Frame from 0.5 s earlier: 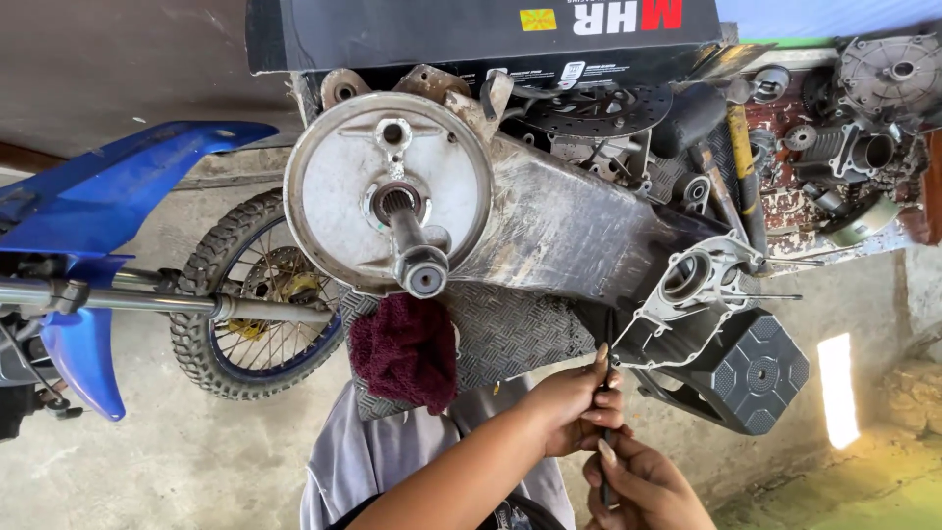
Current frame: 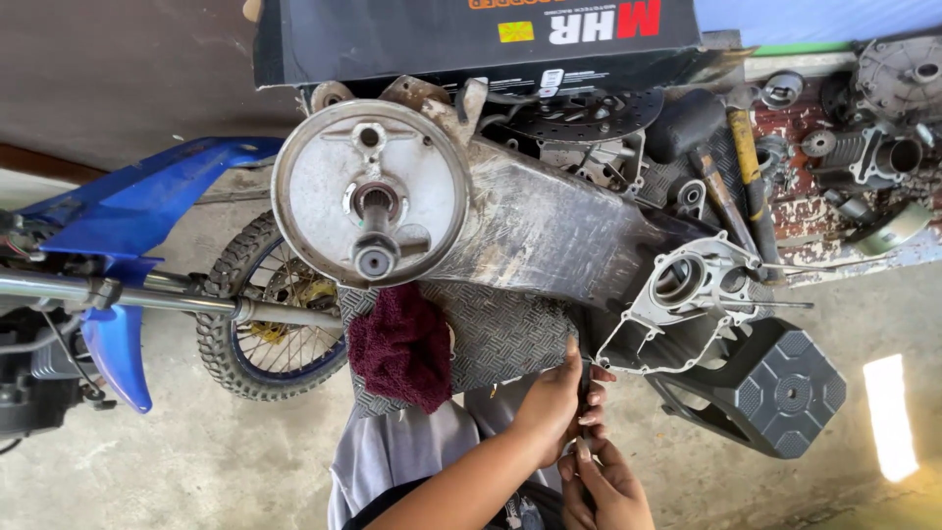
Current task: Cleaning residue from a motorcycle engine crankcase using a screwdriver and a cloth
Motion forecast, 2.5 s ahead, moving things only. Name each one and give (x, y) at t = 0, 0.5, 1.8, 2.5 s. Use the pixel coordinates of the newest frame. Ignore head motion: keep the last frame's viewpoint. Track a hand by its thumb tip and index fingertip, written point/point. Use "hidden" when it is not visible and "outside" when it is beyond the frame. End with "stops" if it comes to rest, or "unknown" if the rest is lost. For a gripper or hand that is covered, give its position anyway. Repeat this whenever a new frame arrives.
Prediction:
black screwdriver: (584, 405) (584, 410) (572, 378) (572, 381)
left hand: (573, 344)/(606, 384) (599, 357)/(601, 388) (582, 348)/(586, 369) (587, 353)/(592, 377)
right hand: (586, 454)/(574, 446) (585, 450)/(572, 446) (560, 418)/(556, 413) (563, 430)/(560, 432)

